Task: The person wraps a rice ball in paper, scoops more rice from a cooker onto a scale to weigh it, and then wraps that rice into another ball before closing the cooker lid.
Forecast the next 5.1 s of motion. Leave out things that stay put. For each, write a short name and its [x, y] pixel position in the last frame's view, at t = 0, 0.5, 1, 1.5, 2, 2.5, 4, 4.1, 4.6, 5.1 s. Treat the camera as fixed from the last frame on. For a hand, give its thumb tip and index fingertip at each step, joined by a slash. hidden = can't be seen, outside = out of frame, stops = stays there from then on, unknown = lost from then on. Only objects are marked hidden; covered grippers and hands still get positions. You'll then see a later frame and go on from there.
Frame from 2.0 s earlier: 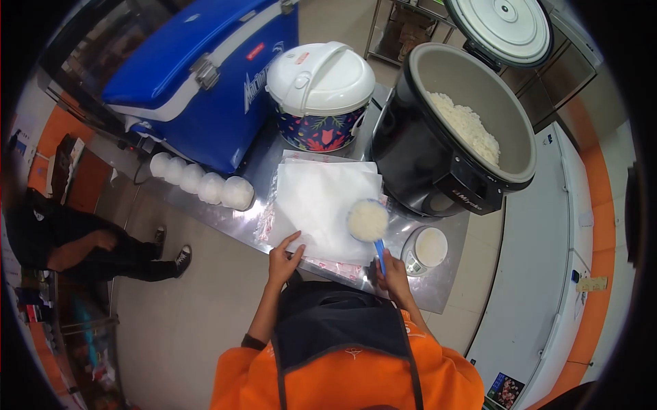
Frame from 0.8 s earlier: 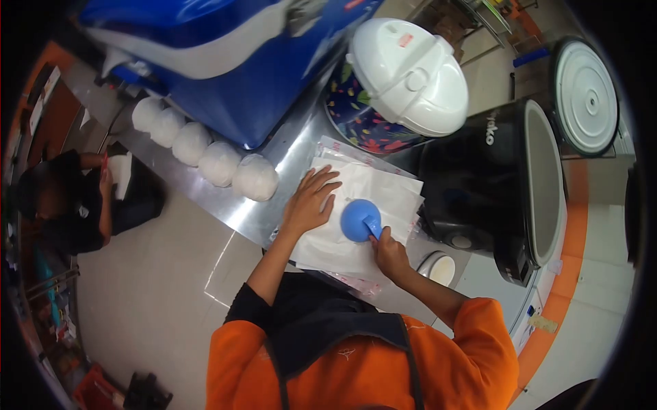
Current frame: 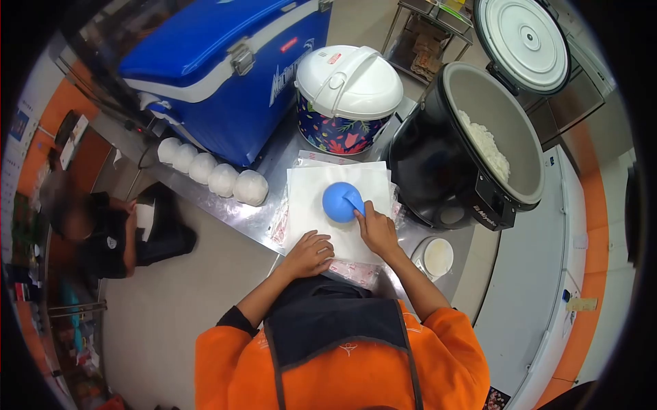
blue plastic rice scoop: [343, 203] [457, 253] stops
left hand: [329, 263]/[331, 255] [330, 263]/[333, 251] [331, 261]/[333, 252] [329, 259]/[330, 247] [300, 211]/[299, 212] [299, 223]/[292, 215] [309, 195]/[309, 186] [311, 194]/[311, 189] [312, 183]/[307, 174] [318, 178]/[310, 167]
right hand: [355, 213]/[365, 210] [442, 271]/[443, 265] [453, 279]/[469, 280] [396, 251]/[396, 247] [394, 210]/[396, 212] [389, 225]/[389, 224] [384, 203]/[387, 201] [386, 209]/[389, 210] [380, 195]/[386, 190] [380, 195]/[386, 192]

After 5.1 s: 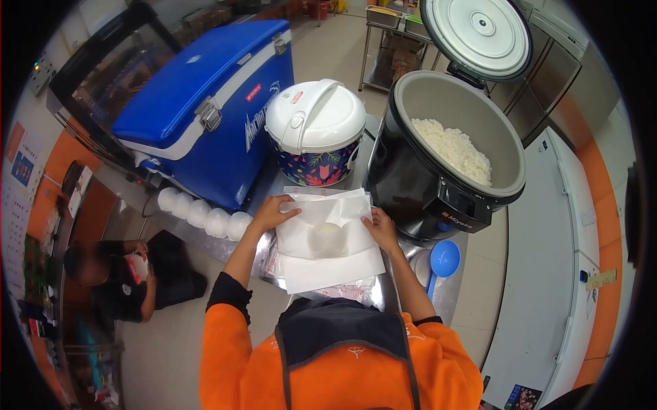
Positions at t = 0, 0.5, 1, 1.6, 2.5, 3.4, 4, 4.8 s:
white wrapping paper sheet: [325, 230] [329, 240] [332, 233] [328, 234] [328, 240] [321, 247] [327, 250] [328, 250]
left hand: [299, 212]/[291, 203] [311, 226]/[308, 225] [324, 226]/[326, 223] [320, 244]/[327, 230] [305, 248]/[323, 232] [265, 257]/[262, 251] [304, 259]/[307, 255] [307, 266]/[308, 259]
right hand: [361, 219]/[368, 215] [368, 234]/[370, 232] [335, 254]/[328, 242] [337, 246]/[332, 234] [350, 237]/[346, 231] [349, 243]/[346, 237] [355, 250]/[350, 244] [358, 261]/[353, 254]

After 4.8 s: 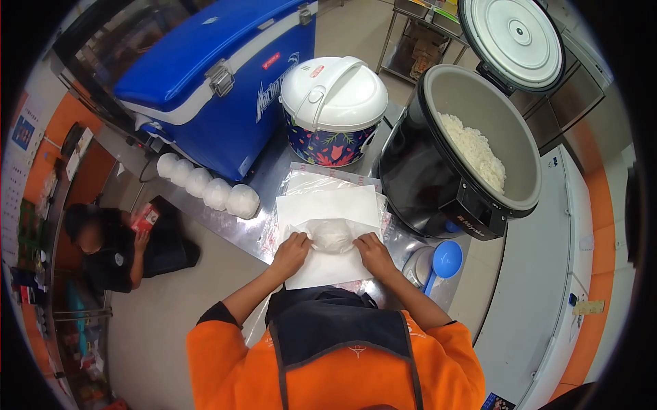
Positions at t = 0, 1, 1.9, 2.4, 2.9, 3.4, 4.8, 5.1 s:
white wrapping paper sheet: [331, 235] [332, 234] [330, 237] [260, 251] [206, 270] [208, 290] [237, 244] [234, 212]
ball of white rice: [332, 236] [332, 235] [327, 242] [244, 261] [190, 281] [194, 297] [234, 246] [232, 213]
left hand: [307, 249]/[309, 241] [309, 239]/[308, 235] [312, 244]/[310, 235] [260, 279]/[244, 243] [214, 290]/[190, 274] [180, 293]/[207, 283] [226, 228]/[226, 223] [227, 199]/[231, 191]
right hand: [360, 250]/[356, 242] [354, 248]/[351, 238] [349, 238]/[349, 233] [277, 239]/[275, 227] [211, 257]/[205, 254] [204, 275]/[203, 271] [234, 260]/[234, 225] [263, 237]/[263, 211]

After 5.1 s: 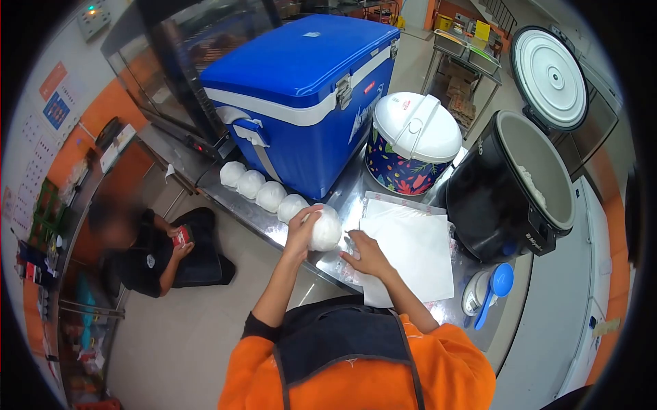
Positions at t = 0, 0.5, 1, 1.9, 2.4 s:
white wrapping paper sheet: [323, 229] [353, 202] [344, 196] stops
ball of white rice: [323, 229] [353, 202] [344, 196] stops
left hand: [319, 213]/[321, 207] [351, 185]/[347, 184] [355, 259]/[353, 241] [179, 258]/[182, 244] outside
right hand: [344, 256]/[347, 230] [344, 217]/[358, 186] [383, 223]/[397, 196] [433, 230]/[426, 223] [475, 266]/[453, 262]

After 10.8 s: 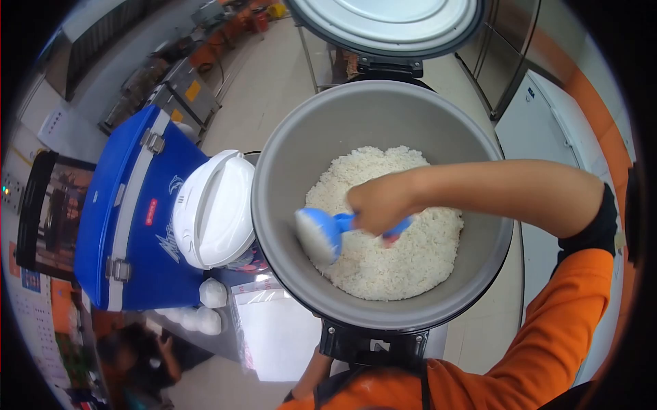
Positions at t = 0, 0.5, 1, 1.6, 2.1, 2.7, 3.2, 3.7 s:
blue plastic rice scoop: [324, 233] [329, 231] [347, 205] [350, 200] [457, 354] [405, 342] [407, 333] [407, 333]
right hand: [358, 232]/[370, 234] [367, 226]/[386, 228] [389, 209]/[419, 223] [395, 228]/[425, 240] [503, 397]/[511, 371] [417, 363]/[429, 358] [414, 354]/[422, 349] [430, 353]/[432, 346]

